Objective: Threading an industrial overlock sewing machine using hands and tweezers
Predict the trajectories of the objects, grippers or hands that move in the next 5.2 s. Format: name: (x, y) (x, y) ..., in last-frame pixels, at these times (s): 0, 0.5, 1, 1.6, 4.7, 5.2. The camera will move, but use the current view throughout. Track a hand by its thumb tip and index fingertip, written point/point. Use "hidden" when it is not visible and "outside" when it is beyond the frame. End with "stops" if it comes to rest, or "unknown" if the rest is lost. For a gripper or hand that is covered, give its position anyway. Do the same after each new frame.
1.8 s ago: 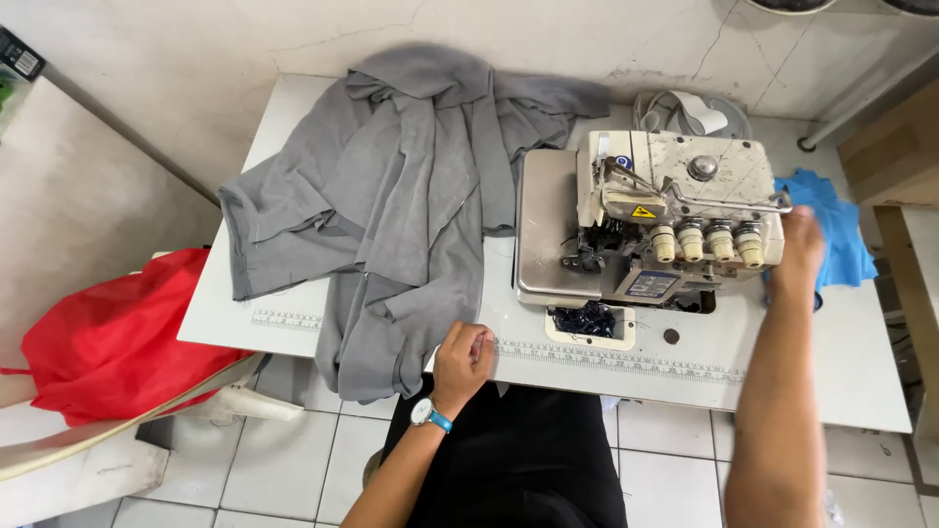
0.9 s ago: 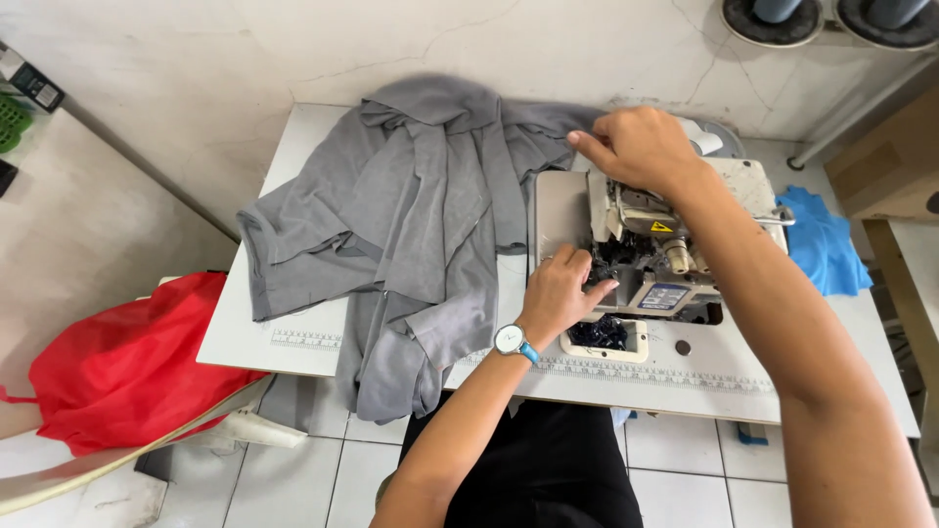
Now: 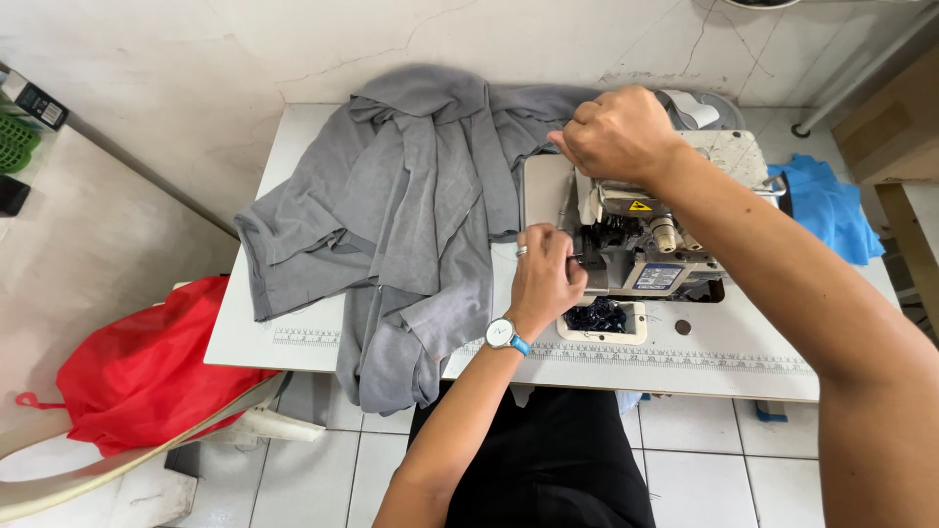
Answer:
metal presser foot arm: (568, 227) (556, 211) (527, 227) stops
left hand: (572, 262)/(565, 253) (564, 263)/(569, 251) (605, 265)/(602, 267) (616, 282)/(603, 287) outside outside
right hand: (550, 136)/(599, 148) (611, 122)/(621, 108) unknown

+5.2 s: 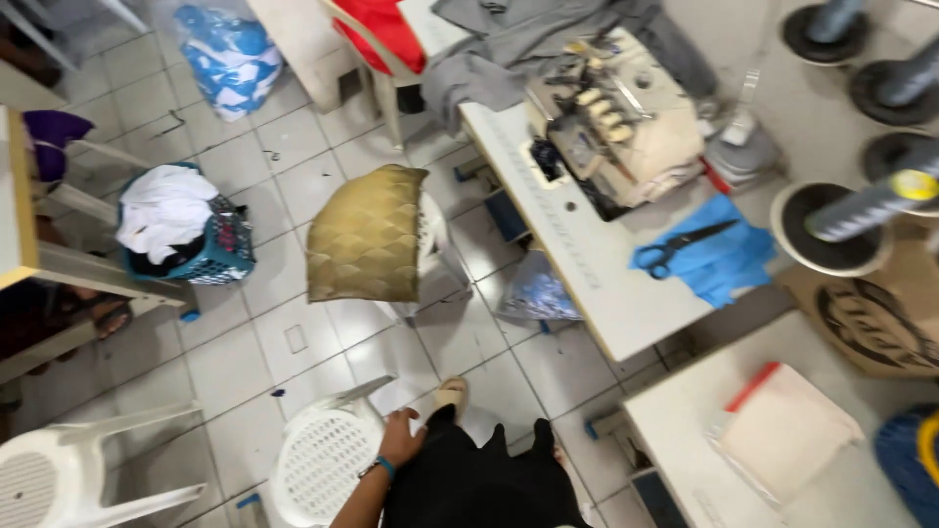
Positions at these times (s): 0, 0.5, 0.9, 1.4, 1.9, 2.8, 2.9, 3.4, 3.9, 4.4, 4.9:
metal tweezers: hidden hidden (497, 143) (486, 146) (482, 142) (476, 144) (477, 140) (488, 143) (499, 145) (510, 148) (524, 135)
gold patterned cushion: (367, 239) (367, 239) (367, 239) (356, 218) (334, 194) (365, 166) stops
left hand: (426, 425)/(419, 412) (347, 337)/(341, 336) (387, 290)/(382, 297) (399, 256)/(365, 241) (341, 217)/(327, 213) (430, 154)/(419, 153) (457, 87)/(448, 80) (497, 49)/(501, 31) (494, 52)/(496, 37) (491, 50)/(495, 35) (484, 64)/(485, 43)

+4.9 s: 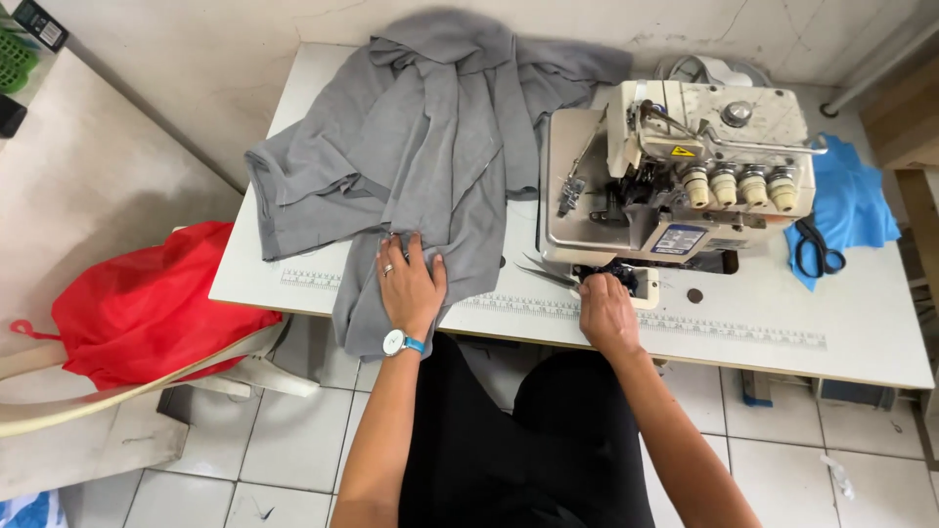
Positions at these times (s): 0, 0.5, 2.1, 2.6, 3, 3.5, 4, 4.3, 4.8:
metal tweezers: (552, 274) (549, 265) hidden hidden hidden hidden (714, 329) (740, 279) (648, 214)
left hand: (438, 257)/(414, 235) (437, 261)/(414, 237) (435, 268)/(430, 254) (434, 265)/(428, 253) (442, 276)/(437, 260) (675, 420)/(719, 392) (609, 209)/(611, 205) (604, 205)/(606, 204) (616, 213)/(610, 206)

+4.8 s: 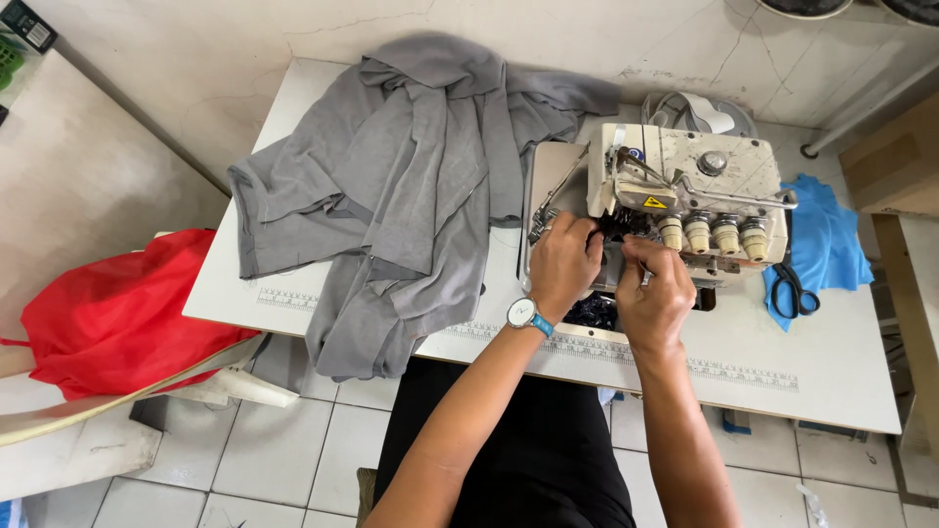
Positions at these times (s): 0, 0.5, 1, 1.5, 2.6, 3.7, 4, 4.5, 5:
metal tweezers: (628, 242) (610, 240) (609, 239) (678, 305) (693, 277) (657, 367) (681, 360) (679, 342) (760, 351)
left hand: (599, 238)/(593, 231) (598, 238)/(593, 231) (597, 237)/(594, 233) (598, 238)/(595, 237) (598, 237)/(596, 235) (599, 245)/(593, 244) (594, 246)/(591, 240) (622, 296)/(615, 294) (616, 288)/(606, 297)
right hand: (634, 246)/(627, 252) (627, 248)/(619, 256) (622, 246)/(616, 256) (654, 285)/(669, 299) (671, 263)/(667, 276) (627, 348)/(635, 354) (645, 335)/(654, 339) (637, 322)/(644, 326) (752, 355)/(749, 336)

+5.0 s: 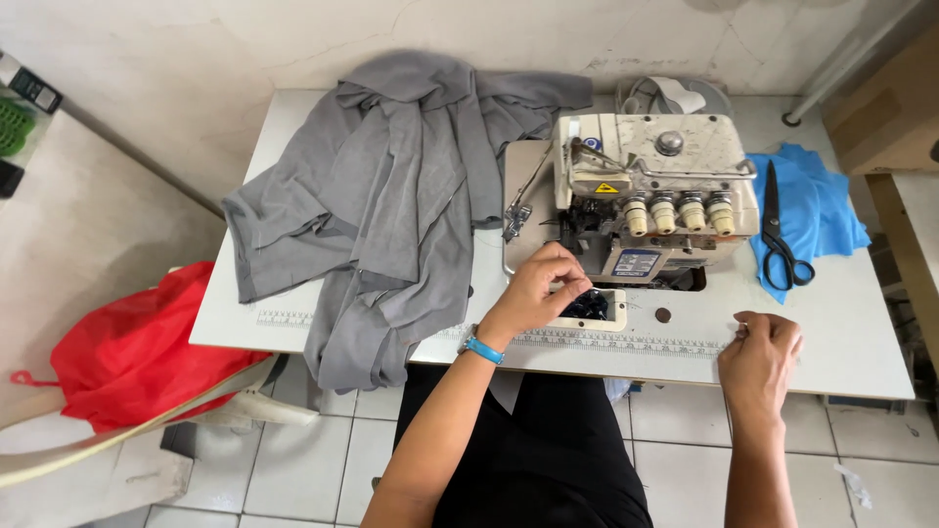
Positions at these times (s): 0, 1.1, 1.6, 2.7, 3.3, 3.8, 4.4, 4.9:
black tailor scissors: (773, 235) (762, 254) (723, 309) (581, 317) (739, 375) (786, 252) (777, 261) (777, 261)
left hand: (587, 282)/(579, 292) (554, 259)/(559, 274) (555, 253)/(562, 267) (545, 241)/(550, 256) (562, 266)/(566, 282) (572, 285)/(574, 298) (573, 273)/(578, 283) (564, 250)/(568, 222)
right hand: (744, 336)/(739, 317) (770, 280)/(784, 275) (736, 345)/(717, 328) (611, 354)/(592, 377) (741, 423)/(740, 439) (753, 281)/(769, 276) (585, 268)/(583, 263) (568, 344)/(559, 344)

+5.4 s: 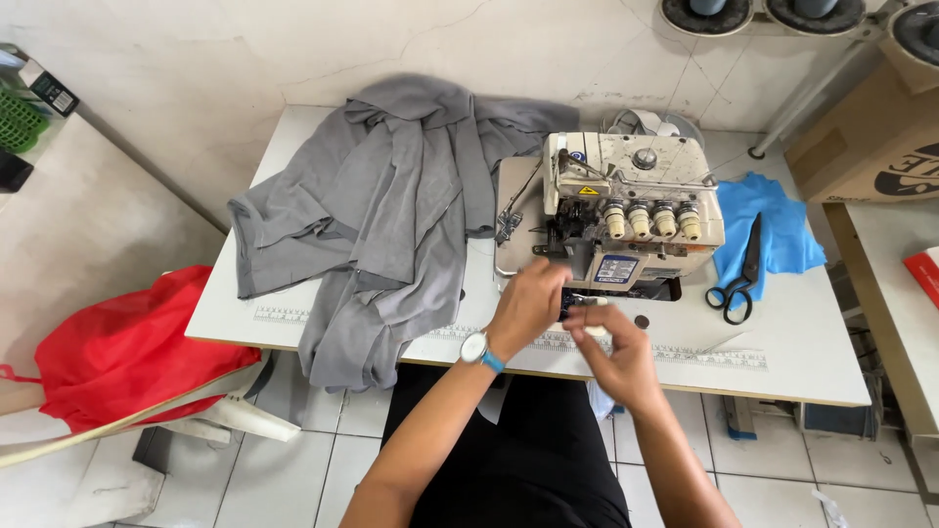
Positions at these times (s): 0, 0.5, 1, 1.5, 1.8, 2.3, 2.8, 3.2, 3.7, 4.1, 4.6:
thin grey sewing thread: (557, 275) (556, 279) (584, 271) (566, 288) (554, 298) (536, 316) (542, 367) (558, 311) (586, 273) (528, 345) (520, 348)
left hand: (557, 285)/(570, 287) (512, 262)/(530, 265) (580, 269)/(580, 267) (539, 318)/(541, 330) (527, 308)/(533, 321) (514, 312)/(522, 327) (521, 418)/(518, 442) (495, 236)/(503, 238) (547, 334)/(541, 346) (515, 374)/(516, 396) (498, 372)/(497, 392)
right hand: (571, 329)/(566, 322) (579, 281)/(571, 275) (590, 279)/(584, 273) (588, 278)/(578, 258) (582, 303)/(566, 276) (562, 369)/(550, 322) (558, 315)/(542, 294) (570, 321)/(560, 318) (598, 283)/(592, 266) (594, 277)/(574, 261) (569, 334)/(549, 304)

